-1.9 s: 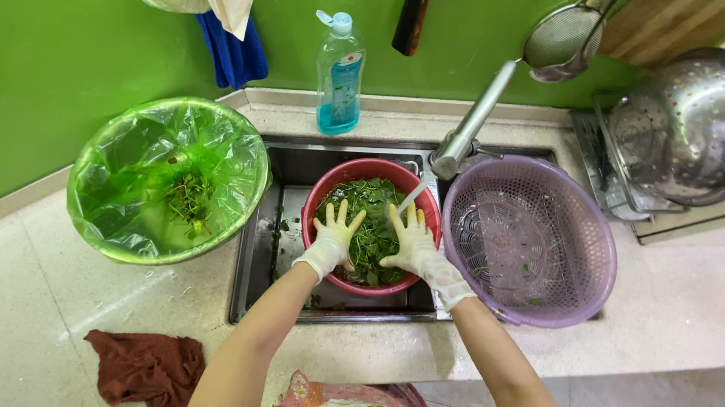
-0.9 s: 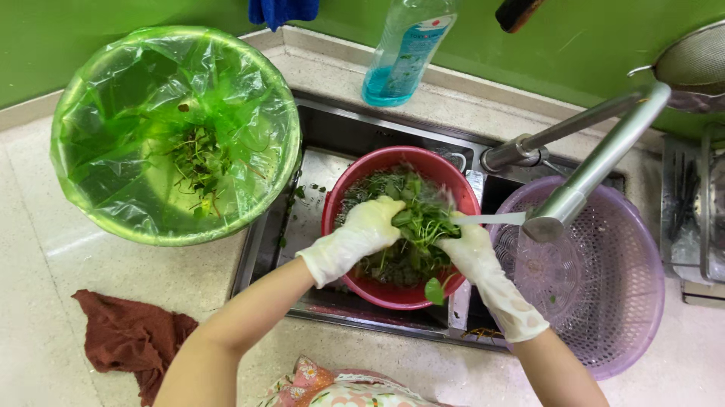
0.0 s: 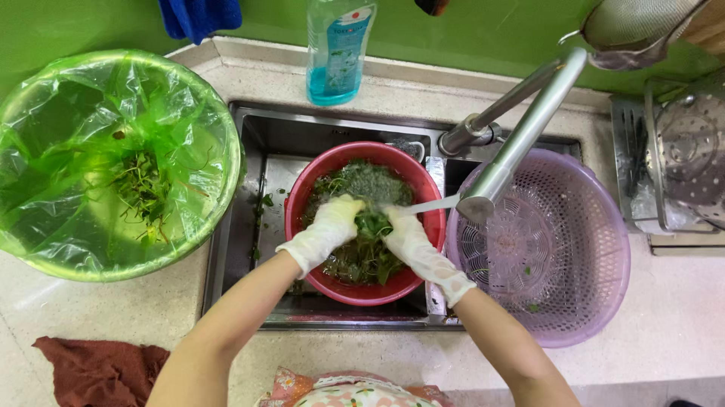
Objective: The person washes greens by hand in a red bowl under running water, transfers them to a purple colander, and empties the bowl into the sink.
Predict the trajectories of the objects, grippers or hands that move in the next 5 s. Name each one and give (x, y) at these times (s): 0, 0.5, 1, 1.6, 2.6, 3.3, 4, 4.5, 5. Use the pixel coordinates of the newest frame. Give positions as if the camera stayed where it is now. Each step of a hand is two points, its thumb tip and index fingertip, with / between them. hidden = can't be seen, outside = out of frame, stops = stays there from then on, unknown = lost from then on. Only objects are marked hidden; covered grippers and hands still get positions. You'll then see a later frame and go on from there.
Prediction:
bunch of leafy greens: (370, 226) (365, 229) (376, 220) (366, 223) (369, 227) (389, 213) (281, 243) (312, 242) (597, 250)
left hand: (347, 233)/(354, 215) (346, 224)/(368, 187) (356, 209)/(364, 200) (338, 271)/(363, 213) (350, 243)/(377, 188) (366, 224)/(368, 197) (310, 257)/(318, 214) (310, 237)/(305, 200) (610, 260)/(598, 200)
right hand: (385, 232)/(379, 213) (386, 234)/(386, 189) (394, 230)/(394, 213) (376, 279)/(374, 213) (380, 249)/(380, 189) (408, 228)/(401, 206) (315, 295)/(308, 244) (333, 258)/(329, 200) (611, 262)/(634, 222)

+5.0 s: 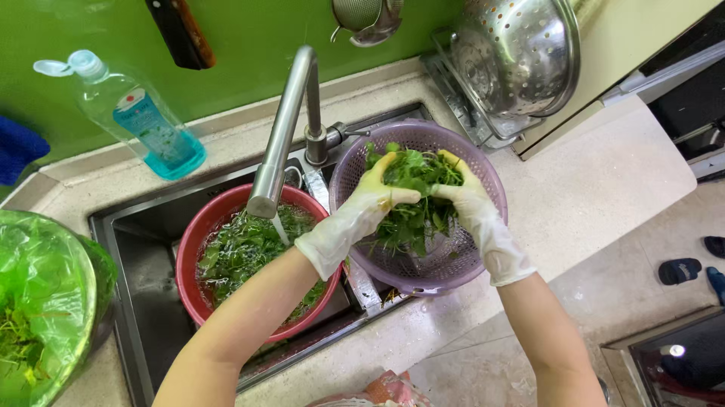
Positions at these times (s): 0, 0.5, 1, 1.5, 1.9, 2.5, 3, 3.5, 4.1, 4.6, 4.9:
bunch of leafy greens: (417, 190) (253, 274) (275, 278) (270, 269) (274, 270) (264, 270) (252, 268) (251, 271) (256, 274) (259, 282) (270, 271)
left hand: (416, 195)/(397, 152) (308, 251)/(304, 218) (261, 307)/(258, 277) (265, 266)/(257, 243) (271, 318)/(265, 256) (249, 321)/(249, 264) (271, 283)/(267, 271) (248, 288)/(241, 266) (116, 306)/(113, 295) (81, 329)/(74, 314) (266, 313)/(246, 247)
right hand: (432, 192)/(433, 154) (374, 216)/(377, 174) (274, 305)/(258, 277) (342, 293)/(347, 266) (348, 298)/(348, 288) (288, 272)/(282, 256) (278, 282)/(281, 275) (277, 276)/(270, 271) (285, 279)/(282, 268) (281, 291)/(262, 237) (299, 277)/(270, 240)

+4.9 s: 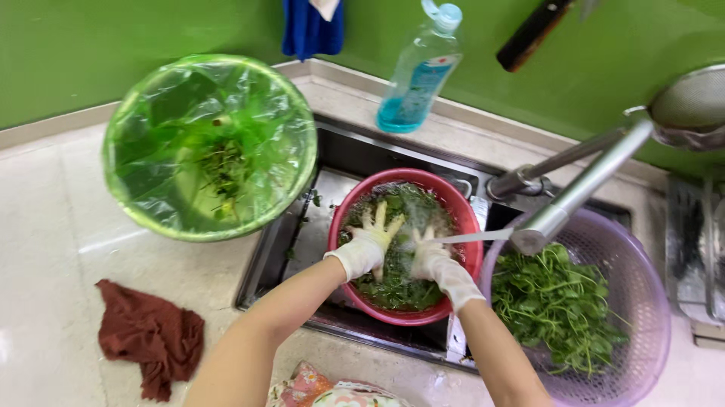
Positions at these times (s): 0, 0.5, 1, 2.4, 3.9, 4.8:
bunch of leafy greens: (400, 246) (415, 235) (407, 242) (400, 254) (417, 254) (398, 266)
left hand: (380, 278)/(404, 216) (394, 237)/(408, 216) (371, 286)/(399, 220) (387, 239)/(396, 214) (444, 256)/(448, 242) (388, 291)/(386, 254)
right hand: (414, 269)/(415, 222) (420, 238)/(430, 226) (415, 284)/(432, 231) (410, 265)/(414, 241) (581, 282)/(613, 267) (414, 296)/(414, 277)

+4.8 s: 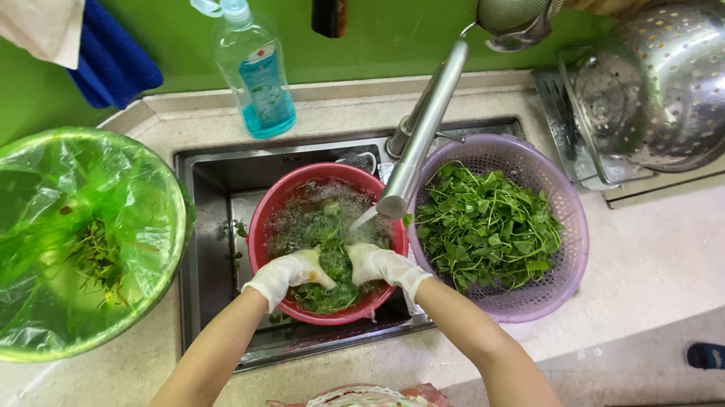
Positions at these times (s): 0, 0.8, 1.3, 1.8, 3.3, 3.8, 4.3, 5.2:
bunch of leafy greens: (333, 260) (328, 260) (327, 233) (328, 245) (499, 227) (333, 249) (320, 248) (330, 254)
left hand: (331, 289)/(317, 254) (319, 302)/(323, 245) (312, 240)/(317, 217) (313, 265)/(314, 215) (464, 204)/(482, 177) (324, 236)/(331, 207) (321, 257)/(321, 257) (319, 274)/(328, 210)
right hand: (359, 280)/(353, 262) (353, 295)/(340, 241) (360, 242)/(347, 214) (357, 265)/(342, 222) (521, 219)/(518, 189) (433, 223)/(426, 216) (489, 234)/(483, 210) (402, 253)/(395, 202)

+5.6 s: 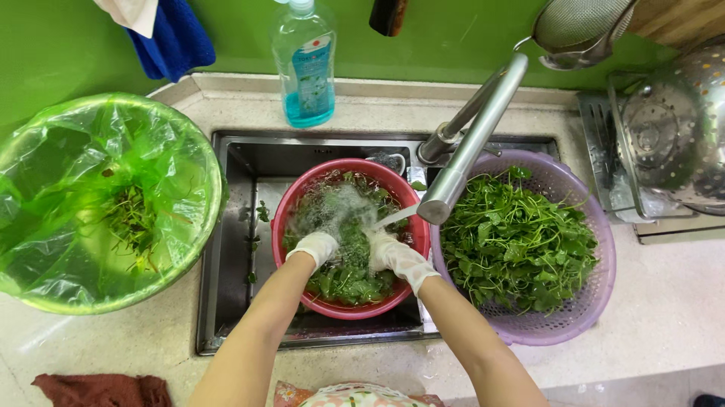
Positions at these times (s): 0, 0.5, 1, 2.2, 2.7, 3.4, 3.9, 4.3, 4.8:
bunch of leafy greens: (349, 246) (359, 236) (528, 202) (349, 239) (343, 237) (343, 237) (344, 250) (344, 254) (341, 244)
metal faucet lever: (491, 150) (491, 150) (491, 150) (491, 150) (477, 148) (473, 151) stops
left hand: (330, 252)/(332, 249) (344, 236)/(343, 199) (511, 230)/(498, 184) (354, 280)/(361, 234) (457, 301)/(448, 213) (400, 242)/(399, 238) (337, 227)/(331, 201) (323, 283)/(326, 273) (334, 260)/(334, 244)
right hand: (371, 272)/(364, 223) (375, 234)/(371, 214) (540, 228)/(546, 181) (509, 252)/(526, 189) (482, 159)/(496, 137) (418, 185)/(419, 189) (349, 216)/(338, 187) (358, 296)/(358, 248) (357, 256)/(357, 245)

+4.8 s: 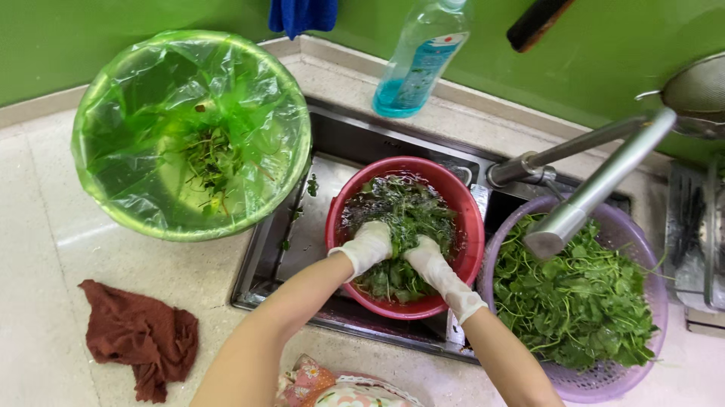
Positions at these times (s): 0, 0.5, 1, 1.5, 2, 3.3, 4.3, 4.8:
bunch of leafy greens: (399, 240) (557, 244) (635, 303) (628, 305) (610, 296) (419, 241) (398, 251) (397, 237)
left hand: (385, 252)/(387, 237) (495, 253)/(509, 208) (560, 337)/(599, 257) (545, 270)/(554, 248) (448, 209)/(448, 190) (479, 243)/(482, 231) (388, 224)/(380, 211) (379, 258)/(380, 246)
right hand: (405, 255)/(406, 244) (526, 252)/(536, 223) (578, 325)/(635, 273) (536, 307)/(571, 256) (560, 266)/(600, 235) (529, 245)/(528, 232) (400, 228)/(411, 218) (406, 277)/(411, 268)

